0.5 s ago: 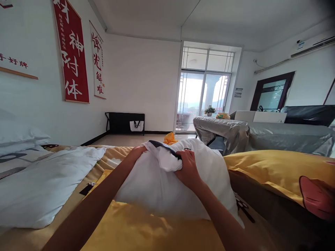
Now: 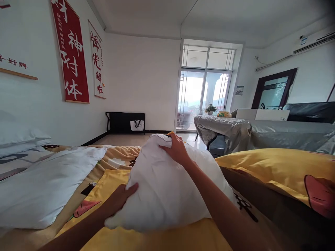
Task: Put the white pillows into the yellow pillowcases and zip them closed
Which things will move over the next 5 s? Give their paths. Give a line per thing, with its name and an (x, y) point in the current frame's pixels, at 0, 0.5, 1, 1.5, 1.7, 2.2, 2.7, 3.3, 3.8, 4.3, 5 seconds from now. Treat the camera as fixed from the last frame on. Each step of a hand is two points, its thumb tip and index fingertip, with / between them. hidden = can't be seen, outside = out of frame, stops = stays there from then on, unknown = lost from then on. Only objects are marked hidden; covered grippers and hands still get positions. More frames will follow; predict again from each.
white pillow: (169, 188) (188, 181) (196, 171) (205, 166) (196, 182) (188, 181) (184, 180) hidden hidden (185, 187) (184, 185)
yellow pillowcase with carrot print: (144, 238) (144, 238) (143, 213) (145, 195) (130, 192) (119, 189) (109, 187) (107, 189) (107, 191) (107, 195) (108, 190)
left hand: (139, 184)/(138, 191) (144, 161)/(148, 161) (149, 221)/(153, 209) (154, 218)/(158, 215) (142, 214)/(149, 218) unknown
right hand: (162, 145)/(166, 140) (147, 191)/(159, 169) (188, 140)/(183, 133) (187, 129)/(179, 124) (165, 160)/(157, 156) (153, 176)/(149, 175) (145, 186)/(142, 186) unknown

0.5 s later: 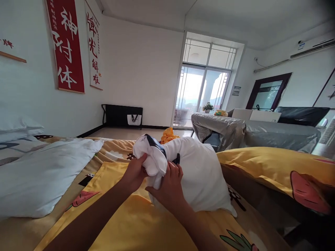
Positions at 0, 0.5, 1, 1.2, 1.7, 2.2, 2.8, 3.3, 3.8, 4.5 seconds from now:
white pillow: (189, 174) (196, 165) (206, 161) (194, 176) (187, 175) (181, 174) hidden hidden (183, 180) (182, 179)
yellow pillowcase with carrot print: (139, 222) (145, 204) (145, 188) (130, 185) (119, 184) (109, 182) (107, 184) (108, 186) (108, 189) (109, 185)
left hand: (147, 155)/(150, 155) (149, 211)/(152, 201) (153, 208)/(156, 206) (141, 205)/(148, 208) unknown
right hand: (149, 184)/(161, 162) (190, 136)/(185, 129) (189, 125)/(182, 120) (166, 154)/(158, 151) (152, 169)/(148, 169) (143, 180)/(140, 179) unknown

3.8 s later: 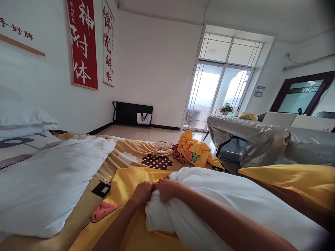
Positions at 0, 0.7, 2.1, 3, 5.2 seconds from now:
white pillow: (228, 208) (223, 203) (235, 211) (238, 211) outside
yellow pillowcase with carrot print: (127, 206) (129, 202) (131, 204) (139, 205) outside
left hand: (152, 187)/(152, 190) (156, 184)/(155, 188) (171, 240)/(173, 228) (153, 224)/(156, 233) outside
right hand: (164, 198)/(157, 189) (163, 208)/(159, 199) (183, 178)/(174, 177) (165, 231)/(160, 215) (191, 218)/(182, 217)

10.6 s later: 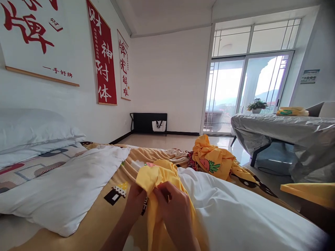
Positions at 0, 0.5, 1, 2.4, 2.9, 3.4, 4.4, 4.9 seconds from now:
yellow pillowcase with carrot print: (162, 206) (159, 206) (166, 209) (160, 216) (157, 230) (152, 221) (149, 217) (151, 219)
right hand: (153, 189)/(154, 197) (159, 183)/(155, 179) (165, 177)/(164, 181) (154, 181)/(149, 183) (145, 167)/(143, 172) (140, 177)/(135, 176) (141, 163)/(142, 170) (135, 182)/(135, 186)

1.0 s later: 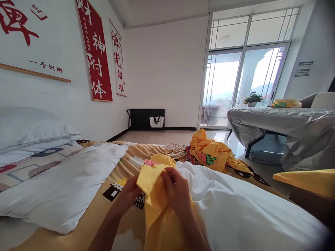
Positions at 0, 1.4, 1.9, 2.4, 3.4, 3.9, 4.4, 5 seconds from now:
yellow pillowcase with carrot print: (163, 204) (157, 211) (154, 224) (150, 216) (147, 212) (149, 214) (149, 212) (153, 212)
right hand: (162, 172)/(161, 176) (151, 176)/(146, 179) (142, 163)/(139, 168) (138, 173)/(132, 172) (137, 159)/(139, 166) (132, 179)/(132, 183) (131, 178)/(133, 180) (144, 162)/(137, 155)

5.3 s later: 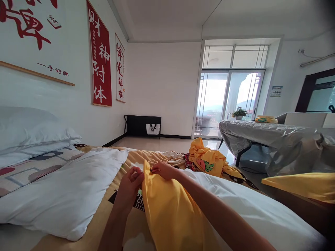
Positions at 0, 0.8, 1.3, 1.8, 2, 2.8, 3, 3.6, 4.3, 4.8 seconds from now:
yellow pillowcase with carrot print: (173, 209) (170, 210) (173, 211) (173, 209) (174, 211) (165, 202) (166, 206) (166, 215) (169, 222) (179, 222)
left hand: (147, 174)/(139, 175) (138, 172)/(132, 169) (144, 174)/(138, 168) (143, 172)/(143, 172) (146, 172)/(142, 181) (135, 169)/(134, 171) (132, 171)/(134, 167) (126, 173)/(130, 170) (132, 177)/(129, 177) (133, 172)/(134, 176)
right hand: (153, 172)/(154, 175) (139, 174)/(142, 178) (142, 174)/(147, 176) (142, 172)/(145, 173) (143, 173)/(146, 177) (154, 235)/(161, 228) (166, 230)/(167, 232) (182, 231)/(191, 238) (172, 216)/(171, 211) (195, 188)/(199, 188)

